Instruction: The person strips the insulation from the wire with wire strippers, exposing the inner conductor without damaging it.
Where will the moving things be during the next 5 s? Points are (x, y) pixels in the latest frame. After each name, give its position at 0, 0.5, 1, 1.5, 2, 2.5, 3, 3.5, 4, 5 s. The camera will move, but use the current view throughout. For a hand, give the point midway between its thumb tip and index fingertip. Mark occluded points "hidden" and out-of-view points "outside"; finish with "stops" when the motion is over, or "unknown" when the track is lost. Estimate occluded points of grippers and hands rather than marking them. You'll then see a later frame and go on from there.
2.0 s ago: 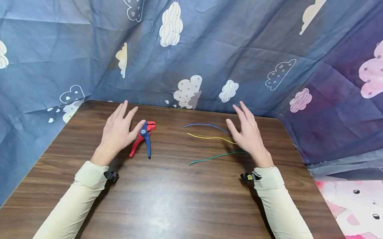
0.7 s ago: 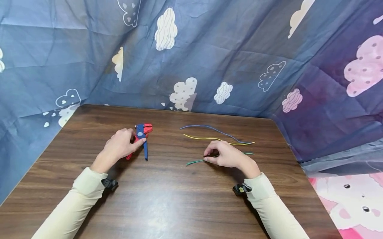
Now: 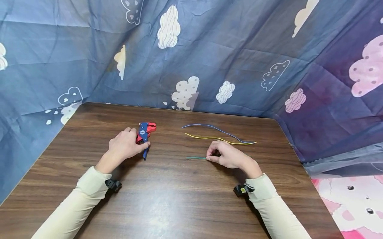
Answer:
red and blue wire stripper: (144, 135) (144, 135) (143, 136) (148, 134) (152, 126) (152, 128) (152, 128) (157, 134) (161, 138) (161, 139)
green wire: (205, 158) (205, 153) (206, 149) (208, 145) (209, 142) (209, 132) (203, 125) (202, 125) (199, 127) (197, 131)
left hand: (149, 141) (148, 144) (147, 146) (153, 140) (165, 128) (160, 123) (159, 126) (165, 133) (169, 137) (168, 139)
right hand: (214, 158) (213, 154) (214, 150) (215, 146) (217, 142) (216, 132) (211, 127) (209, 128) (206, 130) (204, 133)

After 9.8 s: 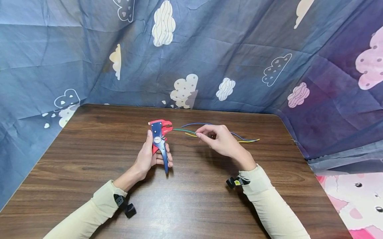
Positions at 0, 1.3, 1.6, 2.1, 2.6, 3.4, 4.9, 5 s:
red and blue wire stripper: (158, 142) (160, 141) (161, 143) (162, 144) (162, 143) (164, 144) stops
green wire: (195, 133) (202, 150) (204, 150) (204, 151) (219, 152) stops
yellow wire: (194, 135) (194, 135) (194, 135) (194, 135) (194, 135) (194, 135) (216, 139) (216, 138)
left hand: (165, 141) (169, 140) (170, 141) (171, 142) (171, 142) (172, 143) stops
right hand: (203, 135) (210, 151) (211, 151) (211, 150) (212, 143) (220, 138) (225, 140) (225, 138)

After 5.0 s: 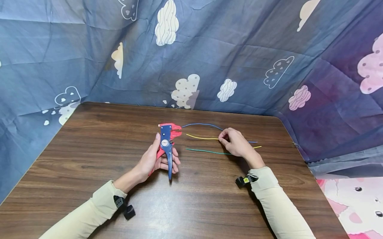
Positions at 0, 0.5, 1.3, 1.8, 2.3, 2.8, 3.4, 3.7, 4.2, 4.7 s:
yellow wire: (218, 139) (220, 131) (217, 127) (214, 127) (211, 129) (209, 129) (206, 131) stops
left hand: (174, 144) (174, 144) (174, 144) (173, 144) (172, 143) (171, 143) (169, 143) (169, 143) stops
right hand: (226, 139) (227, 131) (224, 127) (222, 128) (219, 131) (217, 132) (215, 135) (214, 136) stops

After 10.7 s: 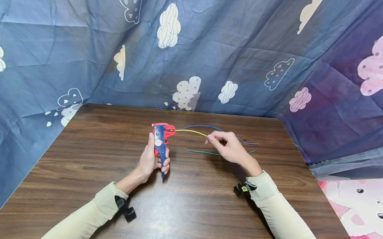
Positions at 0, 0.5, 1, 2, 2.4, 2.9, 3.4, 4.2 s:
red and blue wire stripper: (159, 145) (158, 145) (157, 143) (155, 143) (156, 143) (155, 143) (149, 139) (153, 141)
left hand: (165, 146) (163, 145) (163, 144) (160, 144) (162, 144) (160, 144) (154, 141) (160, 141)

